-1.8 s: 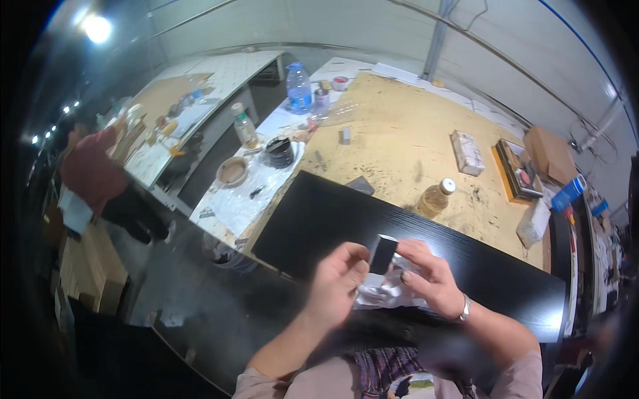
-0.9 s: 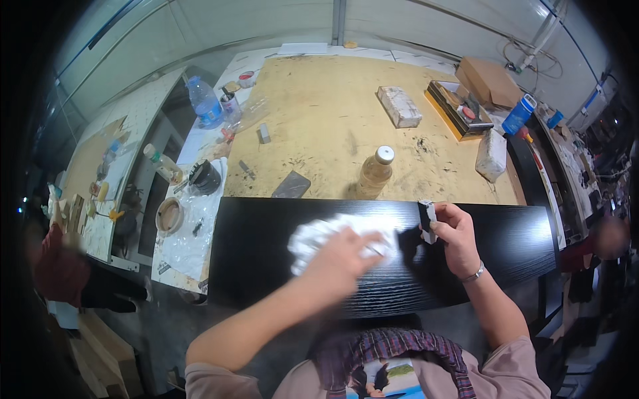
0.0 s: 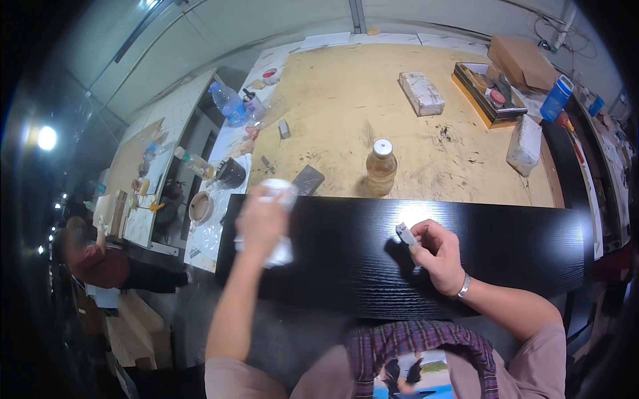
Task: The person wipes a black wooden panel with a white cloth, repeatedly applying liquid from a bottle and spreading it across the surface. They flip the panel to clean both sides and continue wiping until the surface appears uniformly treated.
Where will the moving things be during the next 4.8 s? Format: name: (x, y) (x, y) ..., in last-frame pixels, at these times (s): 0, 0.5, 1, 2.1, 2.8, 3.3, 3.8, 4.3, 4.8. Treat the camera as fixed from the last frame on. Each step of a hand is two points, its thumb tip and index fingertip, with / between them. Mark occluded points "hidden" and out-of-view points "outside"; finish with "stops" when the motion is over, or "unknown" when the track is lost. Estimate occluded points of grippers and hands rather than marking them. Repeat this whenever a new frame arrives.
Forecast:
white cloth: (272, 221) (342, 238) (337, 254) (490, 215) (551, 213) (546, 204) stops
small black and white sanding block: (407, 237) (407, 232) (172, 236) hidden hidden hidden hidden hidden hidden
left hand: (281, 207)/(285, 193) (380, 266)/(374, 229) (186, 249)/(167, 241) (196, 222)/(189, 216) (356, 177)/(339, 145) (412, 153)/(389, 131) (431, 145)/(413, 122) (346, 127)/(329, 111) unknown
right hand: (410, 249)/(409, 239) (411, 240)/(403, 223) (386, 261)/(386, 225) (480, 214)/(489, 193) (539, 204)/(543, 197) (535, 195)/(538, 192) (532, 192)/(536, 186) (537, 198)/(539, 195) (536, 195)/(537, 193)

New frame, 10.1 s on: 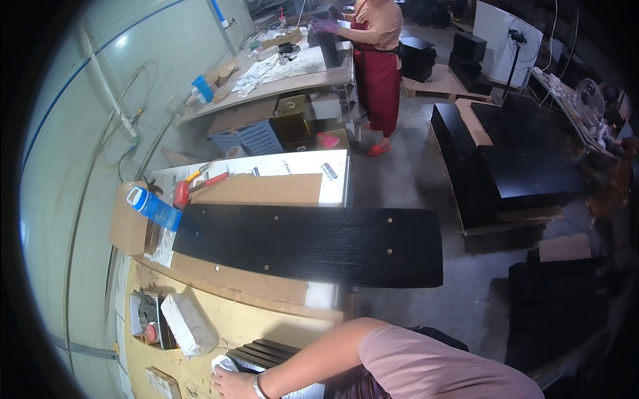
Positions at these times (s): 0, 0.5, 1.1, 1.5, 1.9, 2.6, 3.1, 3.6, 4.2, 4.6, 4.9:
white cloth: (224, 366) (221, 376) hidden hidden hidden outside outside outside outside stops
right hand: outside outside outside/(240, 398) outside/(255, 398) stops

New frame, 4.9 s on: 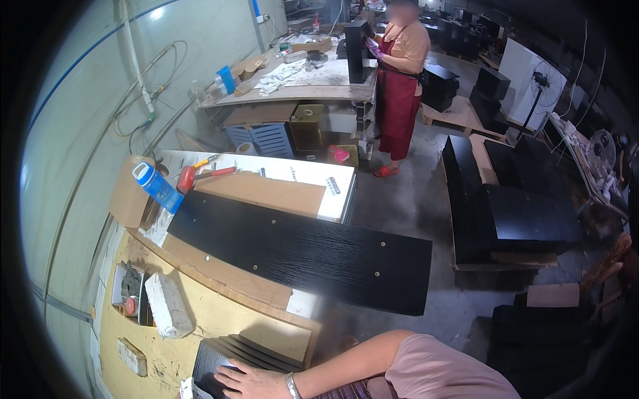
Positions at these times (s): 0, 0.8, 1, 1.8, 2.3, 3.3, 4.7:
right hand: outside/(226, 390) outside/(226, 389) outside/(226, 390) outside/(225, 390) outside/(227, 388) outside/(229, 389) (323, 272)/(322, 251)

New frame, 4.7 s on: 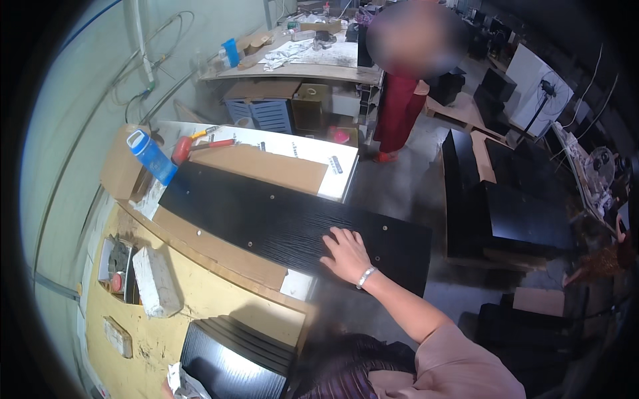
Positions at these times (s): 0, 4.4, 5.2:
white cloth: (185, 383) (177, 375) (204, 367)
left hand: (187, 390)/(164, 378) (189, 390)/(169, 377) (200, 370)/(178, 360)
right hand: (321, 253)/(322, 230) (313, 207)/(325, 204) (286, 396)/(243, 397)

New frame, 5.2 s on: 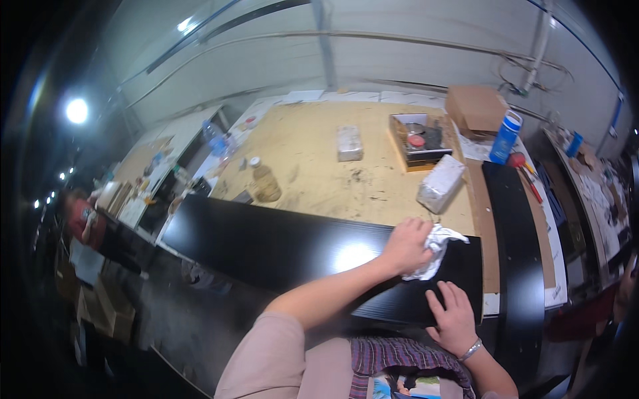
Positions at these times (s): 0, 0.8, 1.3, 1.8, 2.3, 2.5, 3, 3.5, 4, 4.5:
white cloth: (433, 251) (184, 231) (250, 311) (291, 328) (448, 335) (496, 319) (510, 293) (499, 286) (513, 224) (490, 374)
long black wooden panel: (319, 261) (316, 264) (290, 273) (343, 282) (493, 275) (521, 280) (520, 273) (512, 279) (518, 281) (518, 281)
left hand: (427, 248)/(429, 226) (183, 228)/(177, 221) (264, 312)/(279, 310) (306, 329)/(313, 324) (461, 337)/(461, 339) (499, 327)/(496, 328) (521, 290)/(520, 295) (506, 277)/(503, 274) (505, 244)/(512, 231) (486, 356)/(485, 360)
right hand: (430, 328)/(430, 294) (434, 330)/(433, 306) (429, 368)/(447, 363) (469, 325)/(496, 329) (534, 378)/(532, 393) (539, 374)/(534, 392) (537, 345)/(530, 360) (524, 353)/(531, 352) stops

